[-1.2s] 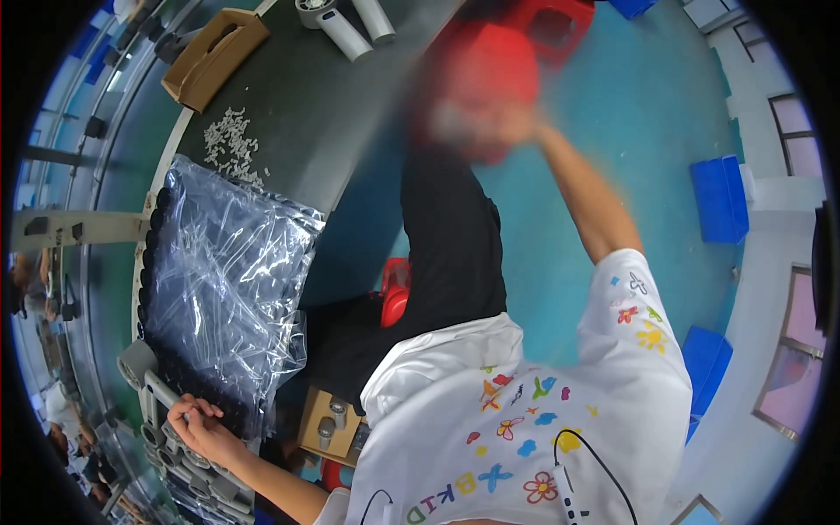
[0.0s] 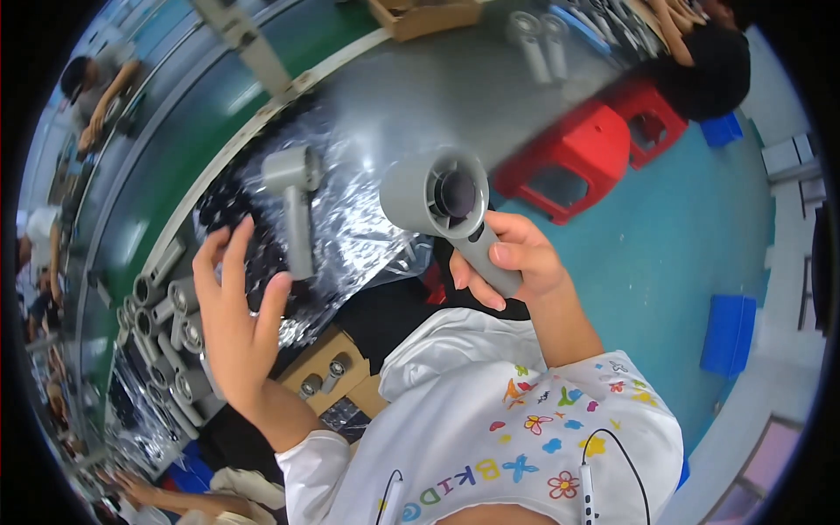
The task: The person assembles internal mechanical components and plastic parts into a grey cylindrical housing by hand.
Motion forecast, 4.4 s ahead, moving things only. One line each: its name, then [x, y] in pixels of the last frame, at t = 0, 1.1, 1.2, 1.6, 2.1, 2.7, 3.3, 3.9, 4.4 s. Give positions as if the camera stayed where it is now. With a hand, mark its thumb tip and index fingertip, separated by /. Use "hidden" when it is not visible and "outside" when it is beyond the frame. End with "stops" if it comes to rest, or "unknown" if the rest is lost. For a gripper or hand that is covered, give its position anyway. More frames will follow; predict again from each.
grey handheld fan housing: [449, 210] [206, 273] [204, 265] [188, 162] [163, 140] [156, 150] stops
grey handheld fan housing: [294, 192] [294, 192] [294, 192] [294, 192] [294, 192] [288, 198] [291, 221] [281, 222] [268, 226]
left hand: [271, 275]/[247, 225] [270, 320]/[174, 229] [258, 292]/[164, 225] [159, 130]/[189, 128] [174, 133]/[156, 152] [295, 232]/[240, 176] [299, 223]/[263, 199] [287, 226]/[249, 207] [272, 229]/[256, 214]
right hand: [500, 244]/[443, 231] [262, 273]/[263, 270] [262, 262]/[266, 255] [425, 100]/[427, 83] [445, 104]/[449, 97] [449, 96]/[454, 91] [284, 183]/[270, 178] [287, 211]/[264, 198] [288, 122]/[280, 116]

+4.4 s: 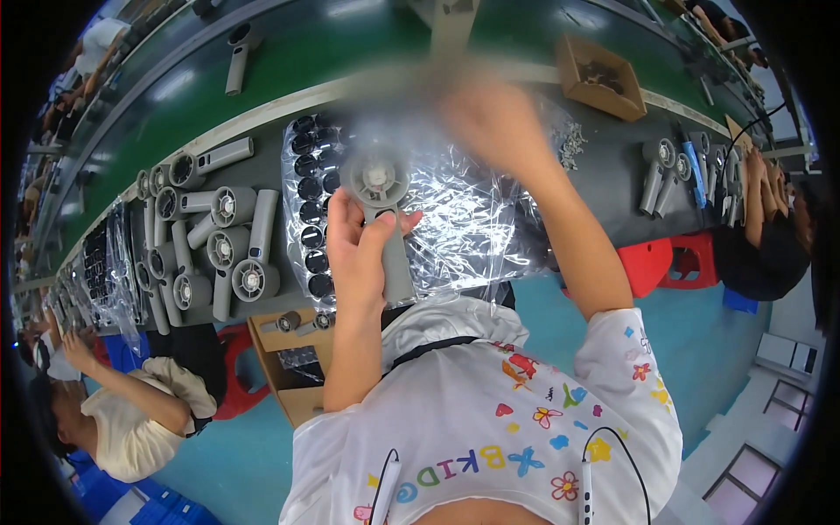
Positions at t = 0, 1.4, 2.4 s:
grey handheld fan housing: [382, 202] [417, 213] [420, 213]
left hand: [391, 213]/[374, 182] [430, 220]/[400, 178] [428, 219]/[416, 179]
right hand: [451, 114]/[445, 101] [454, 175]/[445, 145] [450, 183]/[432, 157]

